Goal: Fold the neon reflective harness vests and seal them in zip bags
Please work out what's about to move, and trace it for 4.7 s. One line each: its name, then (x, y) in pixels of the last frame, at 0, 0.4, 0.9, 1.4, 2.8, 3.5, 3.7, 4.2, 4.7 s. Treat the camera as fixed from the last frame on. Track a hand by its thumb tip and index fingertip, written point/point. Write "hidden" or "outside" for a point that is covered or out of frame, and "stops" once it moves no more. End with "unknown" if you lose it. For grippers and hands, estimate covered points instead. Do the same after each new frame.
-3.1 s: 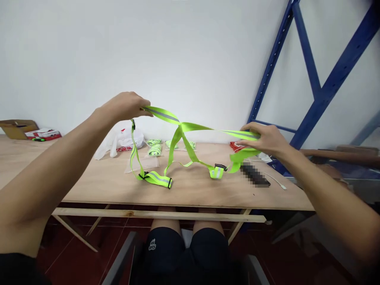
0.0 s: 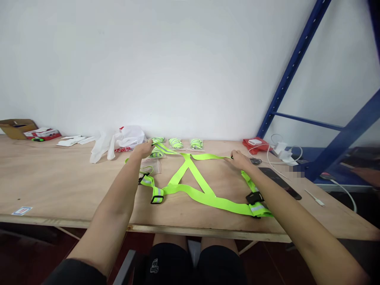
left hand: (155, 146)/(152, 146) (157, 141)/(155, 144) (166, 152)/(164, 147) (158, 163)/(161, 161) (151, 187)/(164, 176) (124, 214)/(131, 199) (120, 204)/(121, 201) (120, 203)/(117, 198) (131, 199)/(134, 196)
right hand: (225, 158)/(231, 157) (230, 156)/(234, 158) (229, 158)/(233, 160) (220, 162)/(221, 155) (207, 215)/(201, 206) (208, 214)/(203, 207) stops

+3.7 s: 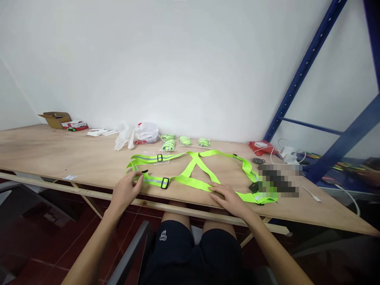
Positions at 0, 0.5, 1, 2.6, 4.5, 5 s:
left hand: (142, 178)/(142, 177) (141, 179)/(138, 176) (149, 177)/(151, 176) (127, 163)/(126, 161) (112, 172)/(108, 178) (151, 158)/(150, 153)
right hand: (211, 195)/(207, 191) (212, 194)/(208, 192) (213, 195)/(209, 192) (213, 194)/(208, 191) (287, 189)/(292, 197) (247, 177)/(249, 177)

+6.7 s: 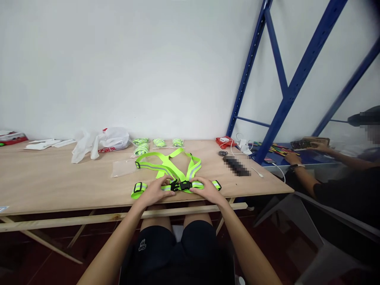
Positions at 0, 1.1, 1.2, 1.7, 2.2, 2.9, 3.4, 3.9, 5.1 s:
empty clear zip bag: (125, 167) (125, 167) (125, 167) (125, 167) (125, 167) (125, 167) (125, 167) (125, 167) (90, 179)
left hand: (175, 193)/(174, 181) (174, 183)/(171, 176) (174, 183)/(171, 177) (176, 185)/(173, 179) (165, 193)/(166, 177) (146, 193)/(148, 184) (144, 174)/(145, 171) (138, 182)/(138, 179) (127, 171)/(122, 161)
right hand: (191, 188)/(190, 182) (192, 183)/(189, 177) (192, 182)/(190, 176) (190, 186)/(187, 179) (197, 186)/(196, 172) (214, 178)/(215, 173) (216, 172)/(214, 168) (214, 177)/(212, 170) (179, 199)/(174, 193)

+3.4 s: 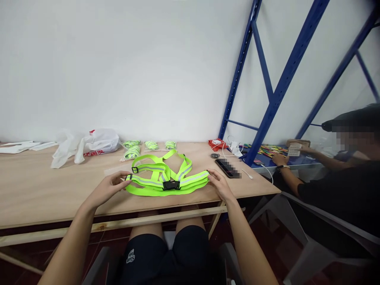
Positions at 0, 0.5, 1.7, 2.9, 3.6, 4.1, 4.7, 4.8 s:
neon reflective harness vest: (166, 176) (167, 176) (167, 178) (170, 177) (175, 178) (170, 177) (166, 178) (166, 178)
empty clear zip bag: (119, 171) (119, 171) (73, 186) (76, 183) stops
left hand: (133, 179)/(134, 176) (127, 187)/(127, 184) (116, 176)/(111, 165) (158, 154)/(160, 152) (186, 161)/(185, 156) (180, 142)/(180, 141) (166, 153)/(166, 151) (170, 156)/(168, 153)
right hand: (208, 175)/(206, 171) (206, 180)/(204, 173) (170, 204)/(166, 198) stops

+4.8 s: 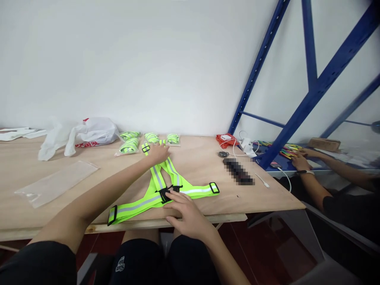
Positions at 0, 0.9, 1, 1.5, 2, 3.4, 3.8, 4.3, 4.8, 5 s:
neon reflective harness vest: (163, 180) (171, 178) (171, 178) (167, 180) (167, 179) (170, 177) (166, 174) stops
left hand: (170, 153)/(168, 149) (179, 172)/(175, 160) (171, 173)/(170, 160) (118, 216)/(125, 194) (121, 183)/(124, 165) (183, 220)/(184, 200) (181, 225)/(181, 205) (178, 233)/(182, 215) (160, 212)/(165, 202) (161, 206)/(165, 194)
right hand: (167, 219)/(161, 208) (162, 226)/(156, 209) (163, 223)/(157, 208) (178, 198)/(173, 196) (173, 202)/(172, 191) (207, 203)/(204, 185) (156, 189)/(152, 173) (139, 204)/(134, 191) (149, 184)/(145, 181) (167, 187)/(165, 179)

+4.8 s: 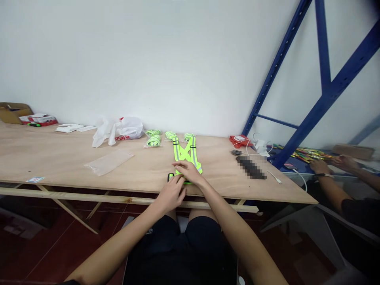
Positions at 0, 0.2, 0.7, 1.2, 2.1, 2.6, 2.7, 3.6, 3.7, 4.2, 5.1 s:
neon reflective harness vest: (186, 160) (186, 162) (187, 162) (189, 165) (189, 170) (187, 166) (187, 166) (190, 170) stops
left hand: (184, 189)/(188, 182) (185, 185)/(188, 176) (192, 184)/(188, 176) (192, 192)/(187, 181) (184, 194)/(188, 185) (186, 170)/(183, 175) (185, 168)/(182, 175) (187, 173)/(186, 175) (187, 173)/(188, 170) (191, 186)/(190, 178) (187, 170)/(184, 175)
right hand: (176, 167)/(172, 165) (189, 172)/(187, 167) (192, 176)/(190, 172) (192, 189)/(188, 174) (196, 196)/(191, 186) (195, 175)/(192, 173) (194, 172)/(191, 170) (196, 182)/(192, 176) (197, 182)/(192, 174) (193, 196)/(191, 177) (196, 174)/(193, 169)

